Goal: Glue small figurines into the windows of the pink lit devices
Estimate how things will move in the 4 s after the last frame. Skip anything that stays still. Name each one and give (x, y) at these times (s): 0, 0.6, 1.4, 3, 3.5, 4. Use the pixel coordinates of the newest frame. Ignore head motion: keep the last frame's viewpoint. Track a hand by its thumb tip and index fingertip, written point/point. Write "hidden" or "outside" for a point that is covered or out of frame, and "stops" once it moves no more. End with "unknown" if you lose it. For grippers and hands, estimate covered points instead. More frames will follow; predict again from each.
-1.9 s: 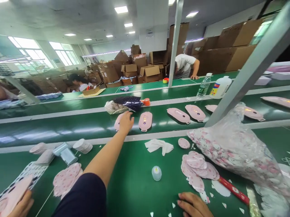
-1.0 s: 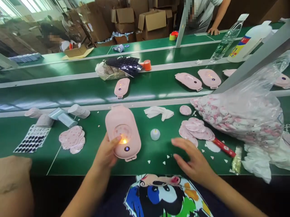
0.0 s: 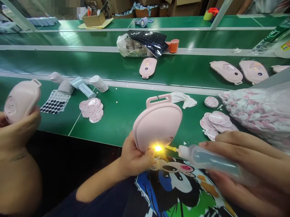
pink lit device: (157, 127) (159, 131) (153, 129) hidden (146, 137) (154, 133)
small glue bottle with yellow nozzle: (213, 163) (213, 173) (234, 176) (180, 119) stops
left hand: (154, 149)/(157, 132) (154, 155)/(158, 131) (154, 150)/(149, 134) unknown
right hand: (215, 166)/(204, 148) (220, 177)/(202, 158) (225, 174)/(215, 154) unknown

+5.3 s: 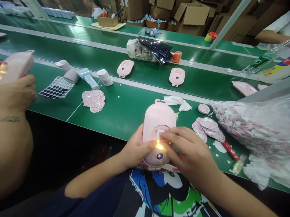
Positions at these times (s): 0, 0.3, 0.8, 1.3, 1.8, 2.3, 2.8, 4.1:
pink lit device: (159, 133) (156, 131) (156, 131) (156, 131) (156, 128) (154, 128) (154, 128) (158, 122)
small white and pink figurine: (161, 134) (157, 132) (157, 135) (157, 135) (155, 135) (154, 135) (154, 134) (159, 135)
left hand: (159, 139)/(155, 125) (152, 140)/(151, 124) (153, 143)/(150, 125) (154, 142)/(151, 125) (156, 139)/(152, 124) (155, 138)/(152, 123) (156, 137)/(151, 125) (160, 141)/(155, 124)
right hand: (167, 141)/(161, 138) (166, 140)/(171, 116) (163, 139)/(176, 112) (166, 141)/(177, 112) (165, 141)/(177, 113) (162, 141)/(177, 113) (161, 141)/(175, 112) (176, 145)/(176, 128)

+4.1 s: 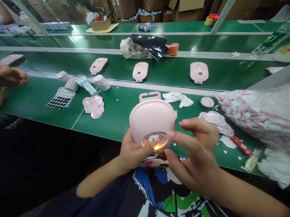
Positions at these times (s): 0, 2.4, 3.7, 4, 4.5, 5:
pink lit device: (152, 124) (185, 74) stops
pink lit device: (140, 71) (147, 65) (156, 142) (148, 142) (143, 138) (147, 144)
small glue bottle with yellow nozzle: (175, 115) (175, 115) (175, 115) (175, 115) (190, 148) (195, 176)
left hand: (156, 144)/(149, 127) (145, 60)/(144, 62) (153, 152)/(143, 128) (148, 147)/(137, 126) (148, 148)/(133, 128) (155, 157)/(138, 136)
right hand: (172, 147)/(168, 132) (195, 140)/(195, 130) (163, 149)/(169, 124) (172, 132)/(183, 112) (183, 150)/(180, 131) (193, 170)/(183, 152)

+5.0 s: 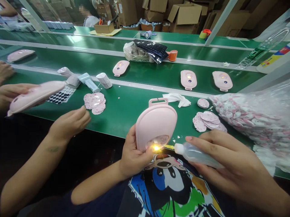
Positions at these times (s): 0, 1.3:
right hand: (195, 157)/(186, 140) (198, 162)/(186, 146)

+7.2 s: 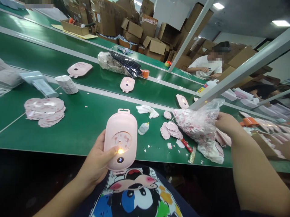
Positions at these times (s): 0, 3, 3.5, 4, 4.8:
pink lit device: (121, 140) (121, 152) (117, 153) (119, 144) (126, 148)
left hand: (122, 144)/(113, 129) (121, 156)/(116, 134) (116, 157)/(112, 136) (117, 148)/(114, 131) (125, 155)/(121, 135)

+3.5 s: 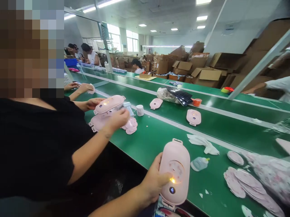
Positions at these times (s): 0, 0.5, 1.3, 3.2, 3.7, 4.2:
pink lit device: (174, 172) (177, 165) (184, 173) (175, 158) (176, 159) (177, 160)
small white and pink figurine: hidden hidden (186, 173) (176, 163) (178, 166) (180, 166)
left hand: (176, 177)/(169, 154) (178, 167)/(171, 150) (185, 179)/(178, 157) (178, 165)/(168, 145) (181, 168)/(169, 147) (184, 170)/(176, 155)

